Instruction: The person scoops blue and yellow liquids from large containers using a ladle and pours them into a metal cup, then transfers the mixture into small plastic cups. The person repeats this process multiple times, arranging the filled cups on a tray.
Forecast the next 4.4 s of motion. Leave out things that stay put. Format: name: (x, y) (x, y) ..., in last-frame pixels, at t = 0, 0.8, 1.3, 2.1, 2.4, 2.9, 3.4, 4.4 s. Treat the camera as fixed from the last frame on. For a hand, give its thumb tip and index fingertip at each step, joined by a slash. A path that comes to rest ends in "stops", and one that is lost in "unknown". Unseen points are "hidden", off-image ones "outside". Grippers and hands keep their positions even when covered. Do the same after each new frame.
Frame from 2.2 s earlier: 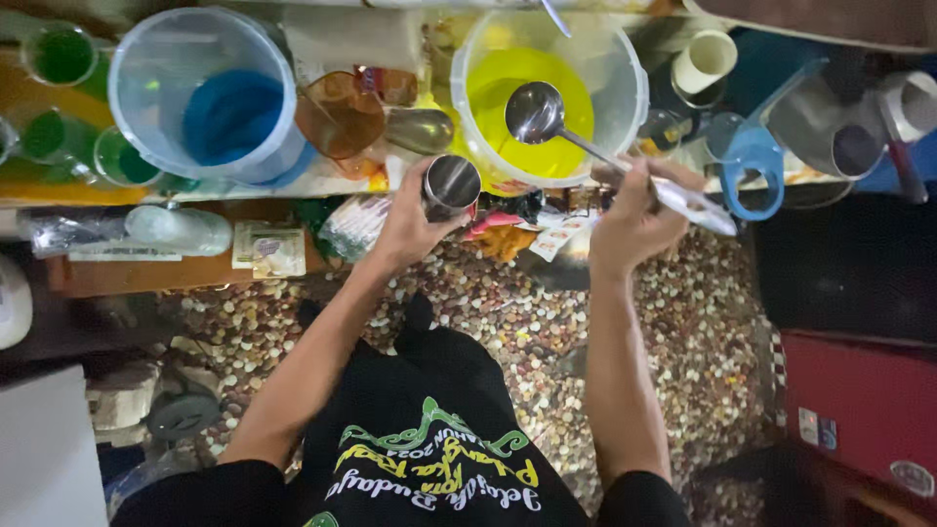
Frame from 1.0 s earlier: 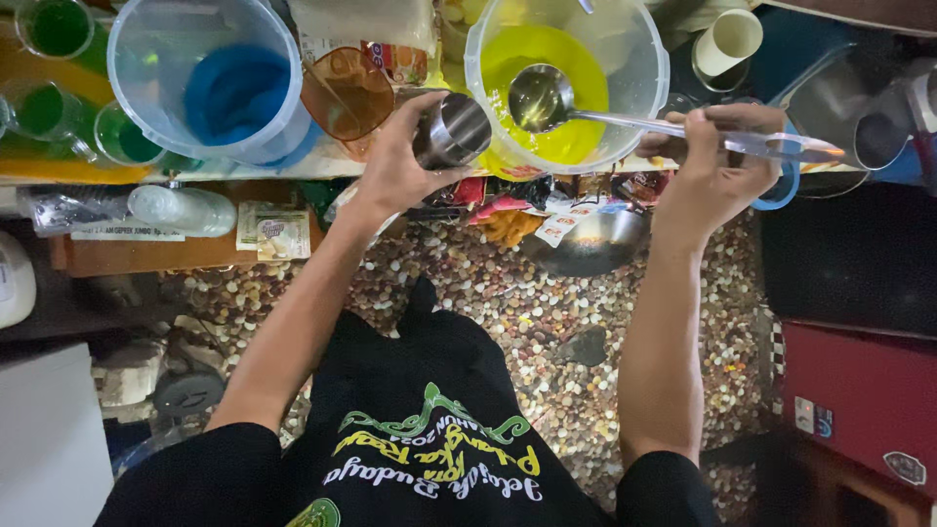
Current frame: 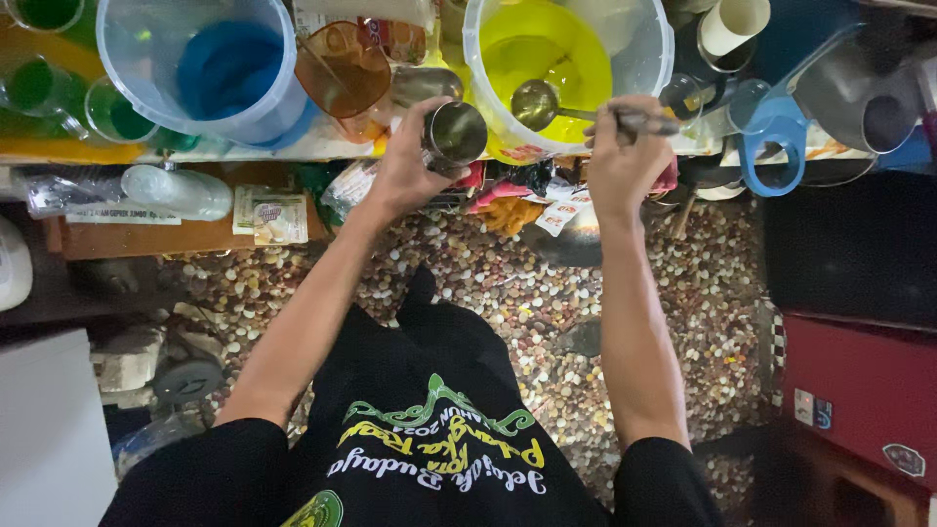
metal ladle: (593, 116) (639, 92) (541, 136) (581, 118) (563, 122) (579, 105) stops
metal cup: (454, 135) (452, 116) (436, 112) (367, 151) (314, 161) (216, 177) (121, 170) (163, 189)
clear plastic cup of green liquid: (120, 111) (120, 111) (120, 111) (120, 111) (120, 111) (120, 111) (120, 111) (158, 181)
left hand: (466, 172)/(445, 99) (466, 153)/(441, 81) (459, 150)/(427, 78) (406, 184)/(364, 117) (366, 190)/(315, 128) (290, 219)/(244, 145) (152, 201)/(58, 125) (187, 201)/(119, 163)
right hand: (604, 109)/(614, 105) (682, 77)/(698, 78) (551, 141)/(548, 142) (587, 125)/(595, 122) (531, 116)/(553, 101) (333, 209)/(342, 161) (161, 210)/(187, 146) (200, 222)/(227, 158)

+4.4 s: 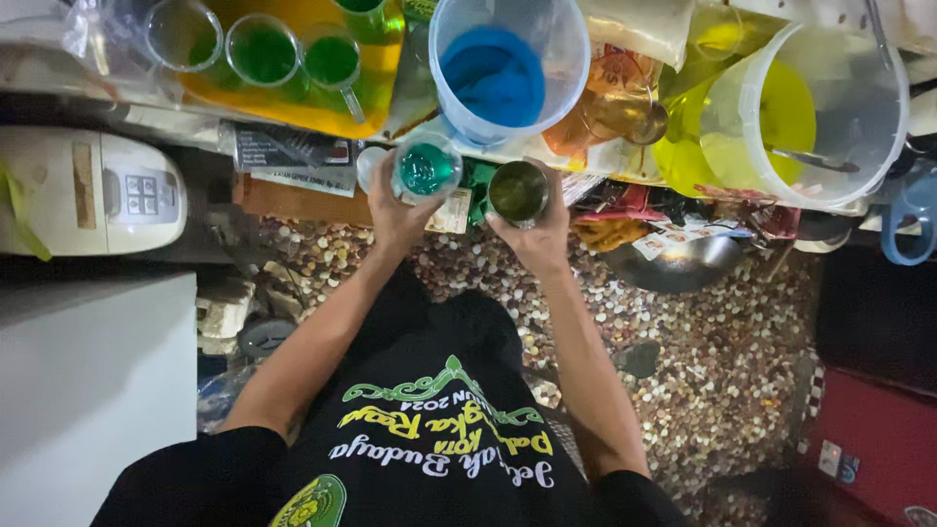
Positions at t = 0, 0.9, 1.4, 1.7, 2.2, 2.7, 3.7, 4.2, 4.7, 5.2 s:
metal cup: (518, 192) (621, 254) (645, 245) (624, 244) (487, 194) (405, 110) (405, 93) stops
clear plastic cup of green liquid: (426, 168) (557, 265) (552, 263) (511, 231) (415, 178) (335, 120) (418, 160) (560, 194) (835, 279) outside
left hand: (445, 190)/(399, 147) (568, 292)/(556, 238) (566, 300)/(542, 235) (524, 271)/(507, 200) (436, 219)/(403, 145) (361, 160)/(312, 81) (412, 198)/(404, 119) (519, 212)/(539, 166) (785, 276)/(823, 246) (933, 394)/outside
right hand: (487, 217)/(525, 164) (619, 282)/(609, 257) (610, 282)/(658, 235) (590, 276)/(640, 230) (461, 220)/(492, 179) (378, 127)/(403, 92) (398, 191)/(435, 143) (522, 217)/(568, 173) (814, 320)/(839, 274) outside

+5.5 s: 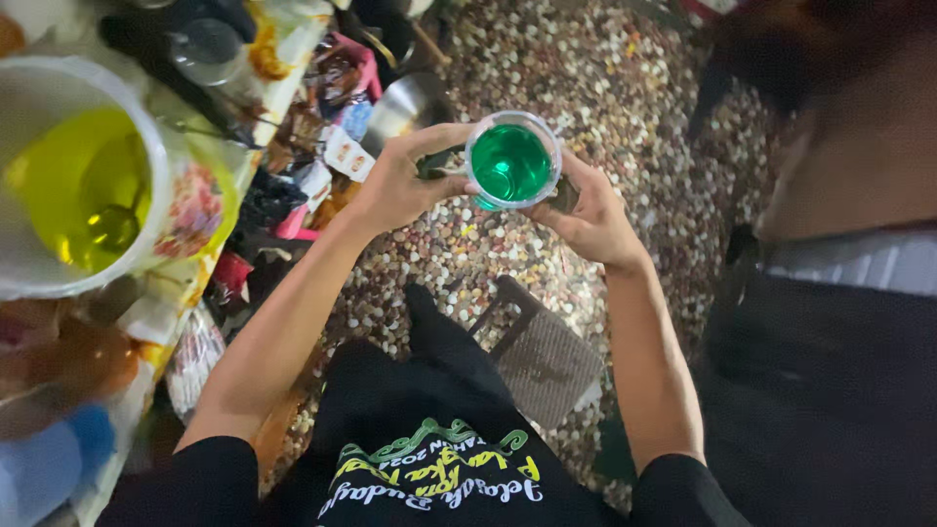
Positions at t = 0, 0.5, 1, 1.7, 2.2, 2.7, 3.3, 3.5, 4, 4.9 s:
clear plastic cup of green liquid: (512, 160) (589, 163) (512, 162) (71, 479) outside outside outside outside outside outside
left hand: (475, 189)/(483, 131) (546, 187)/(569, 136) (477, 191)/(481, 129) (100, 506)/(23, 494) outside outside outside outside outside outside
right hand: (518, 211)/(523, 145) (582, 211)/(598, 156) (518, 210)/(523, 145) (111, 504)/(35, 465) outside outside outside outside outside outside

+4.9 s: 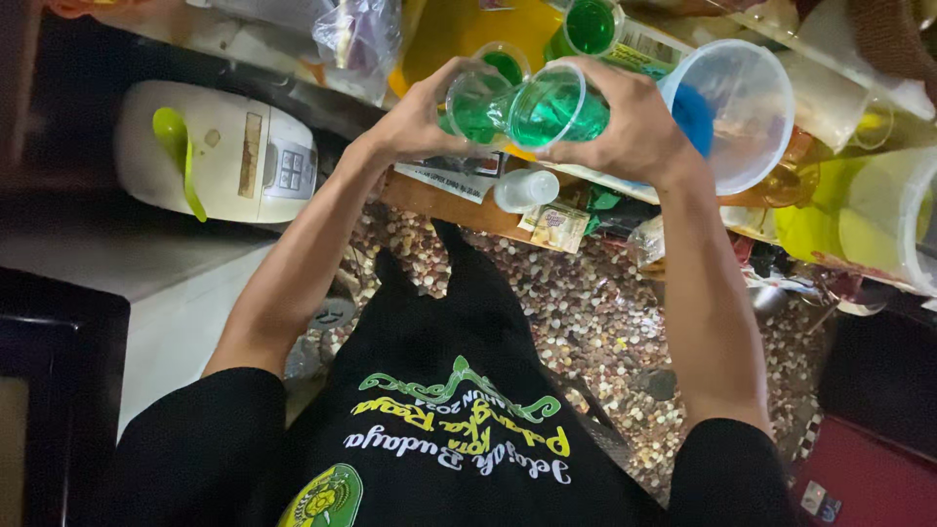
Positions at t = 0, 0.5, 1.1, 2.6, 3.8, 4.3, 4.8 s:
clear plastic cup of green liquid: (556, 110) (551, 115) (544, 85) (548, 50) (422, 50) (428, 45) (428, 45)
clear plastic cup of green liquid: (477, 107) (475, 117) (446, 83) outside outside stops
left hand: (482, 157)/(493, 72) (476, 165)/(486, 81) (458, 128)/(442, 41) outside (433, 74)/(397, 12) (438, 87)/(385, 26) (499, 213)/(483, 169)
right hand: (544, 158)/(554, 68) (529, 166)/(537, 80) (528, 120)/(568, 37) (519, 82)/outside (430, 114)/(450, 27) (508, 148)/(534, 117) (557, 204)/(583, 184)

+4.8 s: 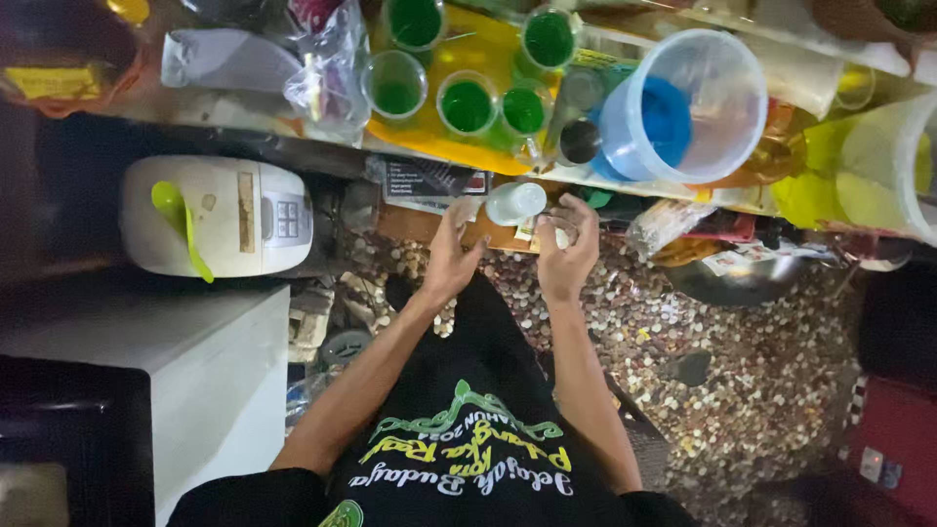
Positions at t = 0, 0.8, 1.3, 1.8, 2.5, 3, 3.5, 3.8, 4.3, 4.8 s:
metal cup: (580, 142) (580, 142) (580, 142) (668, 239) (851, 220) (859, 216) (848, 212) (858, 191) (876, 178) (871, 176)
left hand: (489, 234)/(466, 194) (668, 217)/(657, 185) (614, 155)/(567, 136) (694, 255)/(673, 211) (866, 256)/(871, 196) (894, 247)/(884, 193) (881, 244)/(871, 192) (887, 224)/(880, 170) (902, 209)/(907, 154) (910, 204)/(909, 146)
right hand: (542, 217)/(565, 194) (719, 235)/(733, 225) (732, 246)/(743, 233) (743, 255)/(753, 245) outside outside outside outside outside outside

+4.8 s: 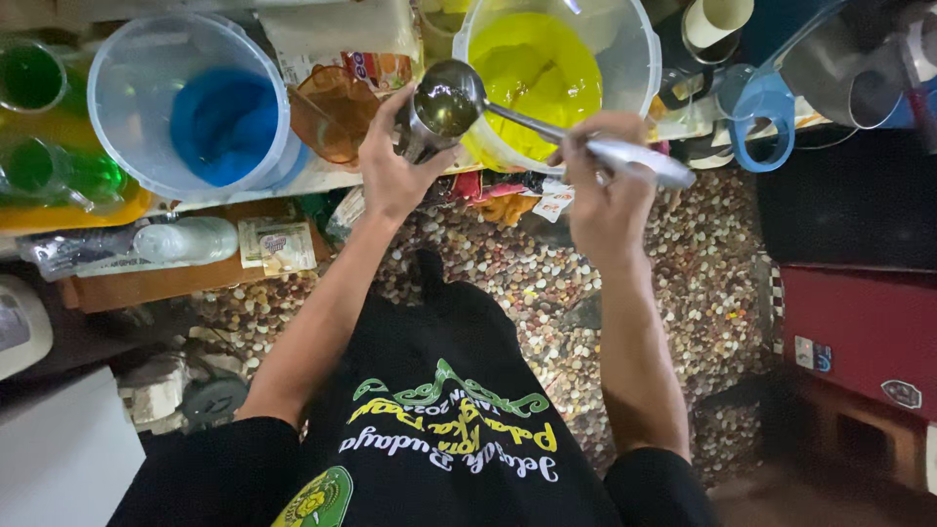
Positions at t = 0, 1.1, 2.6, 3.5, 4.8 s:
metal ladle: (545, 130) (578, 145) (537, 191) (360, 161) (244, 133)
metal cup: (427, 126) (448, 157) (445, 145) (301, 209) (131, 208)
left hand: (458, 151)/(412, 87) (466, 186)/(428, 128) (469, 173)/(419, 115) (337, 229)/(265, 192) (175, 227)/(67, 200)
right hand: (571, 140)/(579, 133) (597, 138)/(598, 131) (561, 219)/(562, 218) (410, 165)/(414, 156) (281, 111)/(285, 99)

